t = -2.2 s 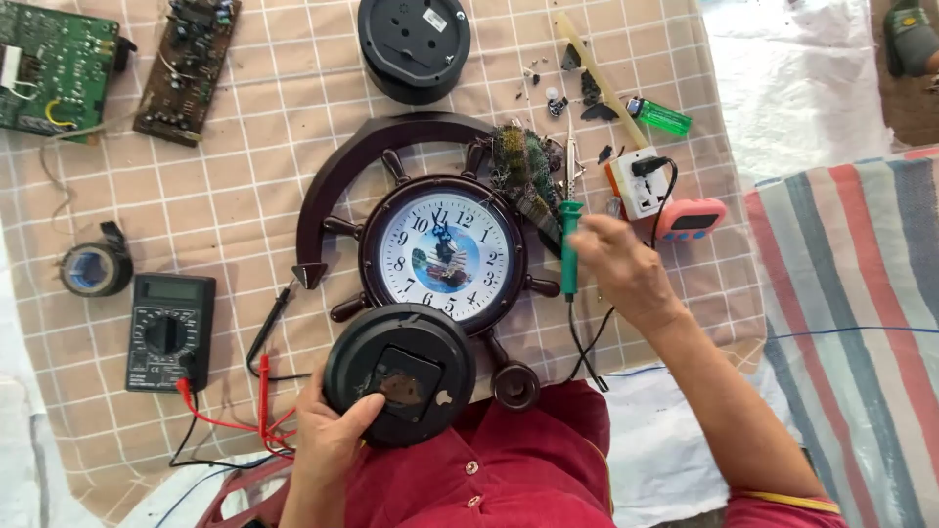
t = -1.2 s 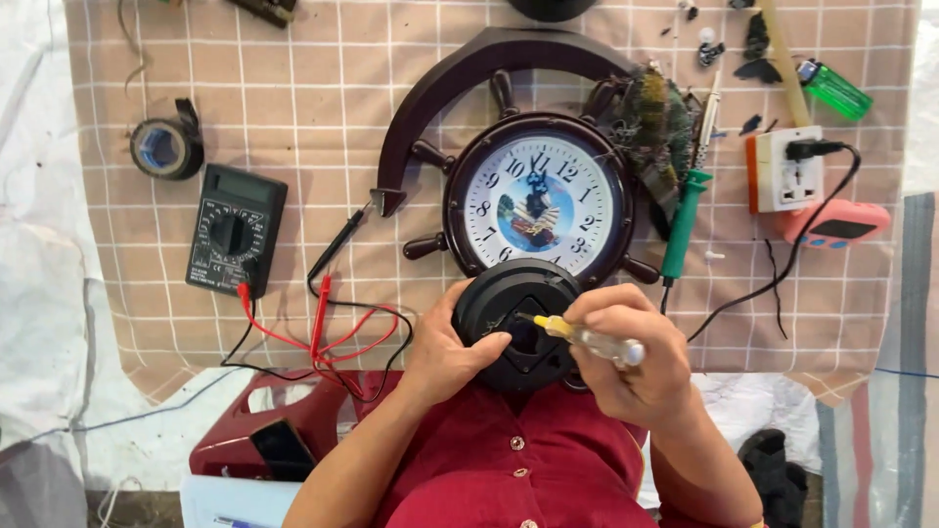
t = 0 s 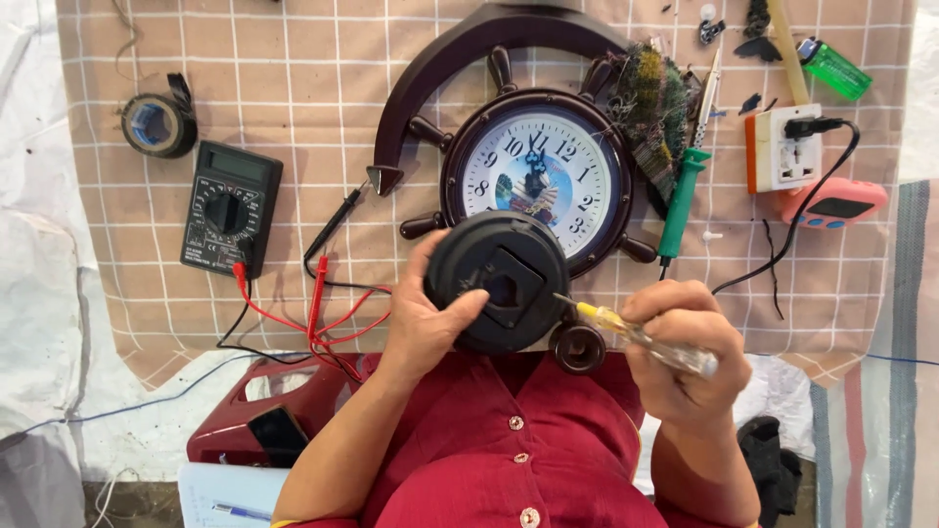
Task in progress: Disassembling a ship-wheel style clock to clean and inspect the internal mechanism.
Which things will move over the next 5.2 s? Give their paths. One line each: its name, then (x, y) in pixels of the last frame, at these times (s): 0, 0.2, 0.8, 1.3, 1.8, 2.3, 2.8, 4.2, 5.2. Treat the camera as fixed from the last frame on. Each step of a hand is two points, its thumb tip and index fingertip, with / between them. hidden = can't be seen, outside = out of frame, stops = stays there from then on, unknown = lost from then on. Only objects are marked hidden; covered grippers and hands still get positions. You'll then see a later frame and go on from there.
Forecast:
round black plastic cover: (497, 282) (490, 268) (488, 266) (486, 266) (487, 265) (522, 227) (544, 195) stops
clear and yellow screwdriver: (631, 330) (616, 326) (523, 332) (514, 338) (520, 321) (590, 292) (611, 222) (578, 231) (588, 229)
left hand: (486, 291)/(452, 233) (466, 269)/(428, 212) (469, 266)/(431, 212) (468, 267)/(432, 214) (471, 267)/(435, 213) (502, 221)/(466, 150) (518, 188)/(489, 134) (560, 237)/(565, 207) (570, 240)/(580, 208)
right hand: (627, 342)/(646, 335) (612, 337)/(621, 326) (517, 347)/(517, 335) (504, 347)/(507, 345) (509, 348)/(520, 322) (592, 296)/(602, 290) (598, 217)/(595, 194) (561, 228)/(554, 205) (586, 230)/(578, 204)

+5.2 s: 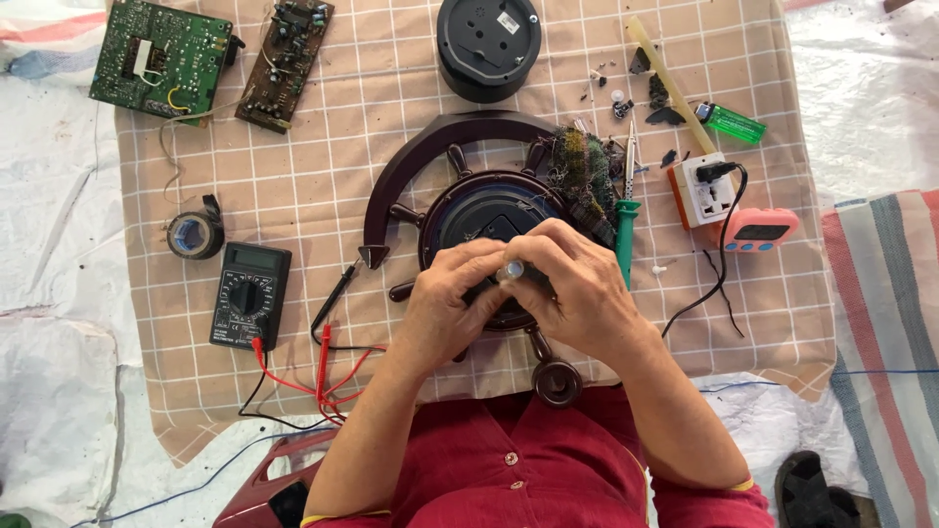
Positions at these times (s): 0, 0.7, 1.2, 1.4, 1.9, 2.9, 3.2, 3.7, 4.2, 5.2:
round black plastic cover: (490, 246) (494, 245) (506, 256) (506, 255) (505, 260) (506, 261) (506, 254) (490, 239) (506, 244) (504, 246)
clear and yellow screwdriver: (511, 271) (510, 274) (616, 288) (654, 298) (683, 351) (626, 361) (613, 303) (586, 212) (599, 242) (525, 268)
left hand: (514, 283)/(515, 257) (514, 290)/(510, 258) (481, 272)/(511, 228) (479, 277)/(509, 226) (494, 281)/(508, 232) (498, 318)/(504, 236) (504, 293)/(504, 238) (490, 264)/(485, 252) (499, 276)/(500, 248) (514, 286)/(507, 274)
right hand: (509, 272)/(500, 253) (523, 264)/(502, 262) (655, 272)/(645, 278) (687, 287)/(676, 288) (721, 338)/(706, 333) (655, 351)/(644, 347) (662, 292)/(657, 299) (643, 181)/(643, 173) (645, 226)/(631, 234) (524, 269)/(506, 289)

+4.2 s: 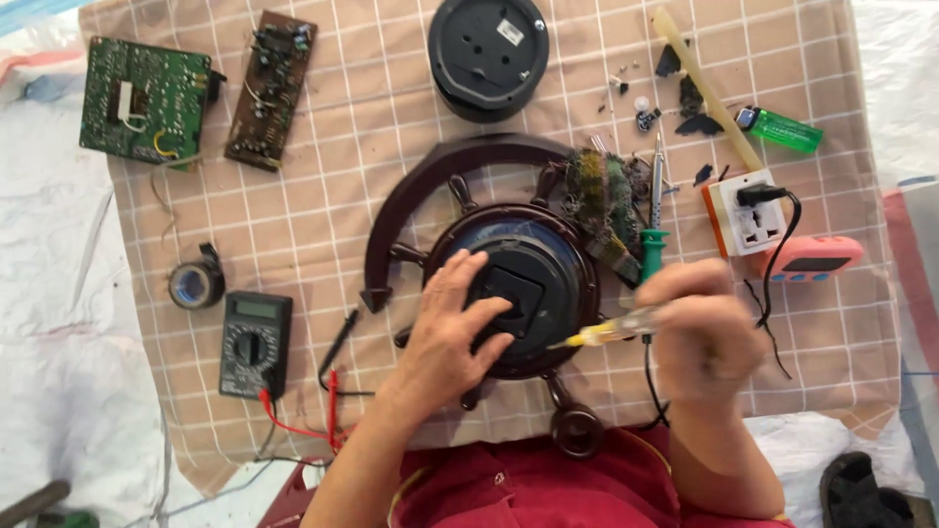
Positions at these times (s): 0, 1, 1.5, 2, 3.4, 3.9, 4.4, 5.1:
clear and yellow screwdriver: (616, 329) (527, 372) hidden hidden (536, 355) (536, 372) stops
left hand: (507, 334)/(507, 305) (524, 351)/(516, 334) (521, 353)/(520, 342) (531, 351)/(525, 325) (526, 342)/(516, 345) (515, 340)/(519, 318) (509, 344)/(524, 328) (522, 350)/(526, 335)
right hand: (672, 314)/(655, 320) (525, 378)/(507, 394) (512, 378)/(482, 371) (516, 383)/(517, 378) (533, 359)/(523, 343) (551, 361)/(533, 368) (558, 370)/(531, 386) (531, 386)/(542, 361)

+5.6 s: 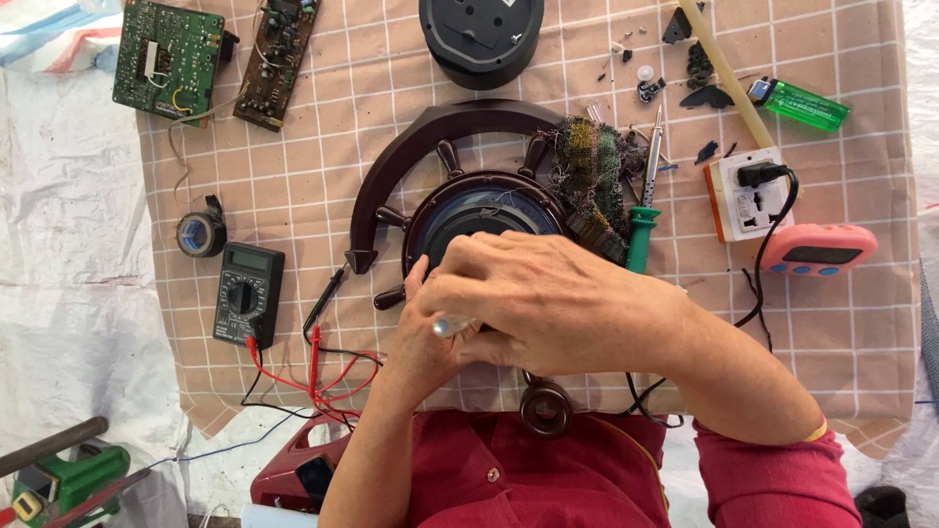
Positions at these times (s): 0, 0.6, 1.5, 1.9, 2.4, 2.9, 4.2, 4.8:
round black plastic cover: (483, 249) (484, 260) (484, 260) (484, 260) (480, 271) (490, 270) stops
clear and yellow screwdriver: (452, 324) (456, 393) (515, 418) (427, 379) (474, 268) (426, 252) outside outside
left hand: (494, 315)/(494, 294) (494, 316)/(495, 282) (518, 367)/(501, 376) (362, 327)/(379, 339) (463, 292)/(437, 258) (492, 294)/(446, 242) (628, 40)/(656, 43) (600, 56)/(609, 53)
right hand: (453, 348)/(420, 312) (453, 330)/(438, 337) (509, 328)/(446, 326) (484, 343)/(410, 346) (490, 225)/(487, 234) (428, 243)/(422, 235) outside outside

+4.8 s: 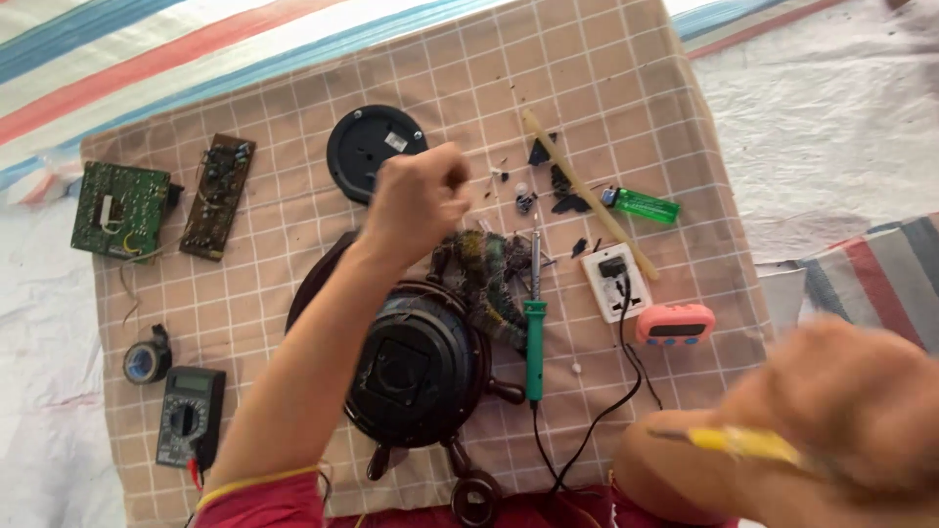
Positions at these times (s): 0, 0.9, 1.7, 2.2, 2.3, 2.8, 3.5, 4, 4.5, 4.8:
clear and yellow screwdriver: (763, 446) (338, 327) (348, 321) (345, 321) (346, 320) (351, 326) (347, 350) (342, 359) (347, 351) (349, 349)
tiny metal screw: hidden hidden hidden hidden hidden hidden (346, 383) (359, 374) (373, 358) (374, 358)
left hand: (455, 192)/(457, 192) (373, 361)/(373, 361) (372, 364)/(372, 359) (366, 358)/(372, 348) (378, 357)/(374, 347) (364, 355)/(361, 355) (339, 388)/(342, 389) (346, 377)/(354, 369) (372, 364)/(371, 360) (373, 362)/(374, 357)
right hand: (868, 487)/(884, 424) (345, 295)/(336, 289) (350, 291)/(338, 291) (348, 289)/(336, 289) (352, 287)/(339, 287) (356, 289)/(342, 294) (352, 310)/(323, 322) (337, 325)/(316, 342) (344, 320)/(322, 338) (346, 319)/(323, 334)

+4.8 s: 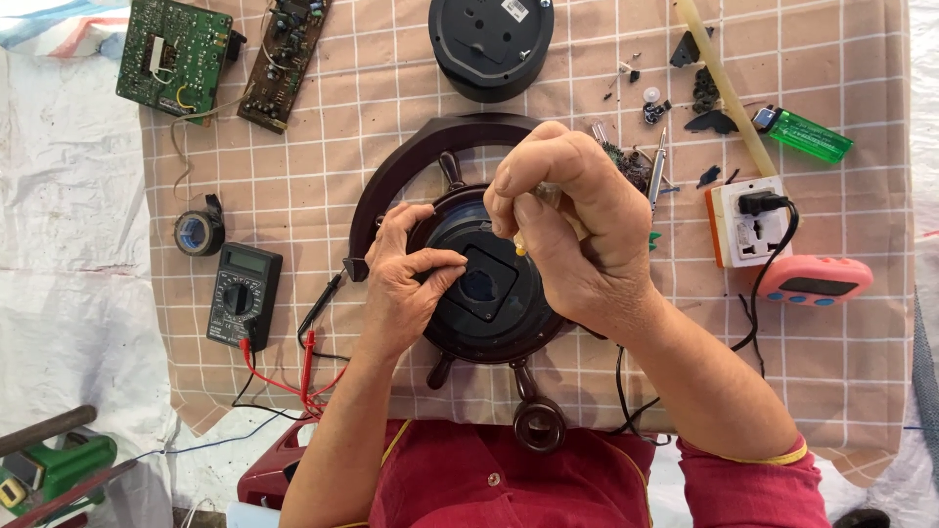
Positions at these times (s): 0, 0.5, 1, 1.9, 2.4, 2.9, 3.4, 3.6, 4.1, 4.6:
clear and yellow screwdriver: (531, 224) (534, 223) (474, 220) (406, 268) (411, 270) (412, 271) (413, 272) (416, 279) (430, 280) (425, 271)
left hand: (464, 266)/(467, 261) (456, 263)/(463, 257) (512, 358)/(498, 314) (494, 345)/(489, 314) (497, 347)/(492, 313) (494, 348)/(489, 314) (493, 345)/(491, 314) (496, 346)/(490, 314) (489, 345)/(485, 317) (456, 260)/(464, 251)
right hand: (527, 186)/(507, 197) (530, 186)/(510, 197) (456, 205)/(432, 222) (401, 244)/(389, 255) (404, 247)/(392, 259) (416, 276)/(367, 273) (397, 271)/(411, 258) (391, 292)/(413, 261) (388, 279)/(448, 275) (394, 282)/(417, 254)

